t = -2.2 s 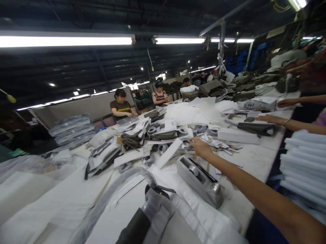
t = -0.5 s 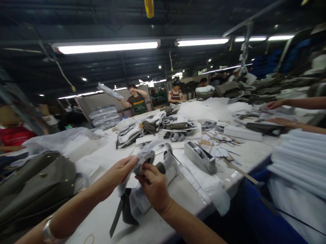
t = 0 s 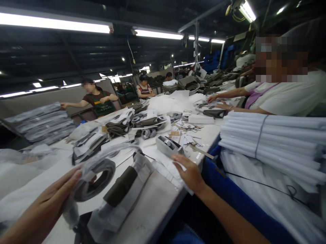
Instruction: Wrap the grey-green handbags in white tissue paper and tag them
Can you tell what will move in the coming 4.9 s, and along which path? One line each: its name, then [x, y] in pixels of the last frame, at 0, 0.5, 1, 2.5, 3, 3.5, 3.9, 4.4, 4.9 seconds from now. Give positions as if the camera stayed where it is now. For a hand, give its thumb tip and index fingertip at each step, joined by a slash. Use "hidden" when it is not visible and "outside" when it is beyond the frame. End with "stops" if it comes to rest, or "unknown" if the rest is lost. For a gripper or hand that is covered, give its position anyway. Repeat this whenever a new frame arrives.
grey-green handbag in white tissue: [120, 197] [123, 198] [122, 205] [124, 208] [125, 206] [124, 206] [125, 210] [125, 215] [129, 204]
coiled tissue-wrapped strap: [95, 180] [102, 181] [98, 180] [99, 180] [99, 179] [96, 183] [100, 180] [98, 182] [96, 183]
long brown cardboard strip: [204, 152] [202, 150] [186, 153] [165, 161] stops
short brown-and-white cardboard band: hidden hidden hidden [109, 198] [95, 185] [103, 193] [97, 195] [95, 194] [95, 191]
left hand: [77, 171]/[84, 166] [89, 183]/[90, 172] [91, 174]/[97, 166] [91, 188]/[100, 170] [94, 189]/[88, 167] [91, 189]/[94, 177] [96, 193]/[95, 182] [86, 200]/[93, 190] [94, 207]/[91, 184]
right hand: [176, 161]/[171, 156] [203, 153]/[204, 153] [189, 157]/[189, 157] [98, 191]/[96, 188] [97, 188]/[98, 185] [115, 181]/[109, 183] [97, 196]/[95, 193] [101, 190]/[99, 192] [95, 196]/[98, 196]

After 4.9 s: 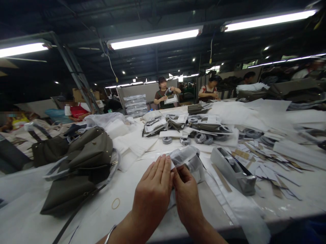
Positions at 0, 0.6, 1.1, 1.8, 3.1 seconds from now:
coiled tissue-wrapped strap: [173, 159] [171, 159] [162, 167] [162, 166] [173, 158]
short brown-and-white cardboard band: [172, 164] [168, 163] [165, 163] [165, 162] [176, 167]
left hand: [170, 175]/[173, 158] [170, 167]/[171, 159] [169, 166]/[166, 158] [169, 164]/[167, 157] [174, 173]/[174, 164]
right hand: [172, 167]/[169, 169] [173, 167]/[169, 167] [240, 166]/[242, 171] [254, 183]/[253, 187] [180, 169]/[181, 178]

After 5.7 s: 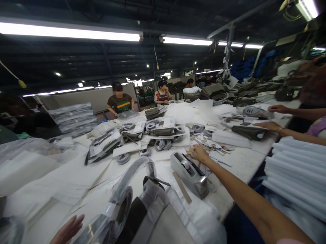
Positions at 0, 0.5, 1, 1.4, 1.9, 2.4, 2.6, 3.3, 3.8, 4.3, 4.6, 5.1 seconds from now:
grey-green handbag in white tissue: [142, 217] [142, 217] [133, 228] outside outside outside outside outside outside outside outside outside
brown hang tag with string: hidden [190, 155] [194, 152] [168, 237] outside outside outside outside hidden outside outside outside
right hand: [190, 151]/[190, 148] [189, 153]/[191, 151] [195, 139]/[193, 136] [173, 203]/[170, 197] outside/[162, 237] outside outside outside unknown

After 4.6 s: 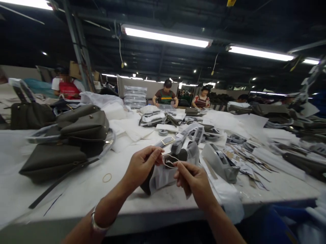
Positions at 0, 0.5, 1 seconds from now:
brown hang tag with string: [176, 166] [163, 161] [161, 164]
left hand: [161, 149]/[163, 152] [160, 153]/[161, 153] [150, 143]/[149, 147]
right hand: [178, 164]/[173, 166] [161, 147]/[159, 150] [160, 156]/[161, 149]

